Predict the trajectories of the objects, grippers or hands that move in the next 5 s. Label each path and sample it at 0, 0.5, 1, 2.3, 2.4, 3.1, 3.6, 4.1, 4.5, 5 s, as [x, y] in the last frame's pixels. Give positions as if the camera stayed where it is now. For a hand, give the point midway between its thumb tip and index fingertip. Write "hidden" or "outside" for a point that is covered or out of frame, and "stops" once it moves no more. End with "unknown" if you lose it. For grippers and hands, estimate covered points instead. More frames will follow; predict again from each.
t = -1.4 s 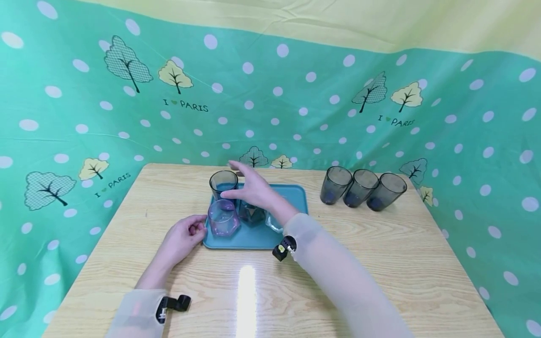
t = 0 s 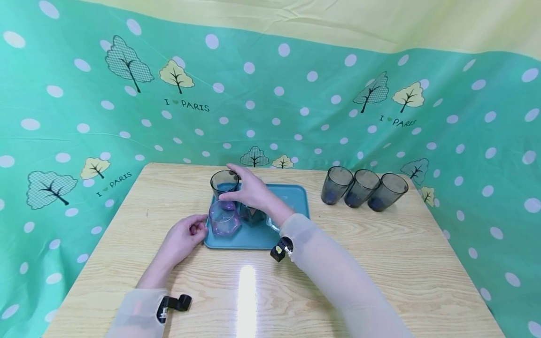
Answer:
tall smoky gray tumbler: [226, 188] [225, 188] [225, 188] [227, 183] [228, 181] [251, 163] [278, 156] [304, 165] [322, 174] [345, 188]
right hand: [219, 180] [218, 180] [218, 179] [220, 176] [221, 174] [247, 153] [275, 147] [302, 155] [322, 165] [348, 178]

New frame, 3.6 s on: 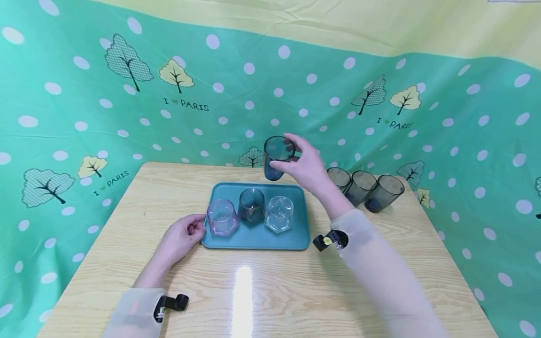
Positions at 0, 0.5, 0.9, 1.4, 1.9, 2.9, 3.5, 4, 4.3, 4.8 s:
tall smoky gray tumbler: [277, 157] [303, 165] [320, 175] [343, 189] [367, 199] [403, 208] [415, 207] [415, 202] [414, 200] [410, 199]
right hand: [274, 147] [301, 155] [321, 165] [345, 179] [371, 189] [411, 198] [427, 196] [429, 191] [425, 189] [421, 188]

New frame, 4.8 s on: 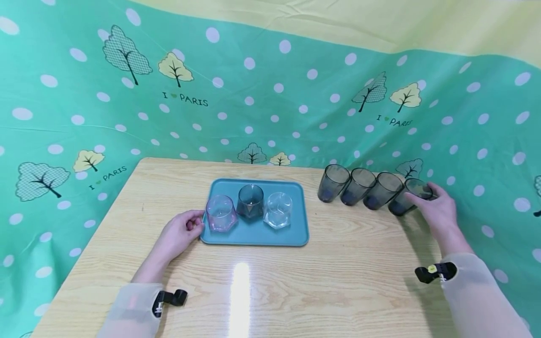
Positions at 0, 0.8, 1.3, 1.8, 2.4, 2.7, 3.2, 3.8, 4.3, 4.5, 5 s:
right hand: [420, 185] [419, 184] [420, 185] [427, 185] [421, 179] [404, 176] [366, 176] [319, 184] [290, 194] [284, 196] [278, 201]

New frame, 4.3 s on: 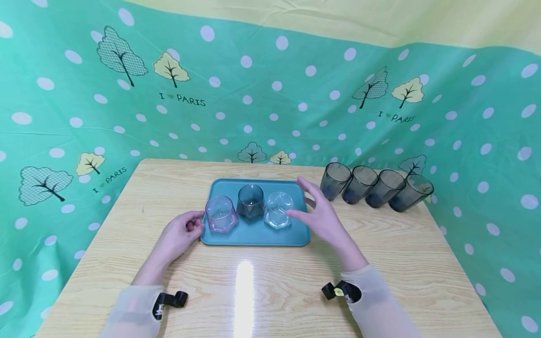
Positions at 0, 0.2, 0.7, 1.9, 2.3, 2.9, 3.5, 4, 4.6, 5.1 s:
short clear faceted glass: [278, 210] [278, 210] [278, 210] [279, 209] [279, 209] [278, 209] [279, 210] [284, 208] [301, 204] [319, 204]
right hand: [290, 194] [283, 196] [278, 201] [276, 205] [276, 205] [276, 205] [276, 205] [281, 202] [299, 199] [318, 198]

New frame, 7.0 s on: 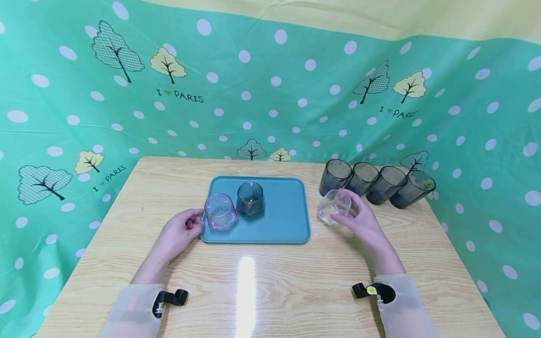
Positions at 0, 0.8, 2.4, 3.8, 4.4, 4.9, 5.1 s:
right hand: [336, 202] [336, 202] [332, 188] [261, 191] [253, 192] [247, 194] [247, 194]

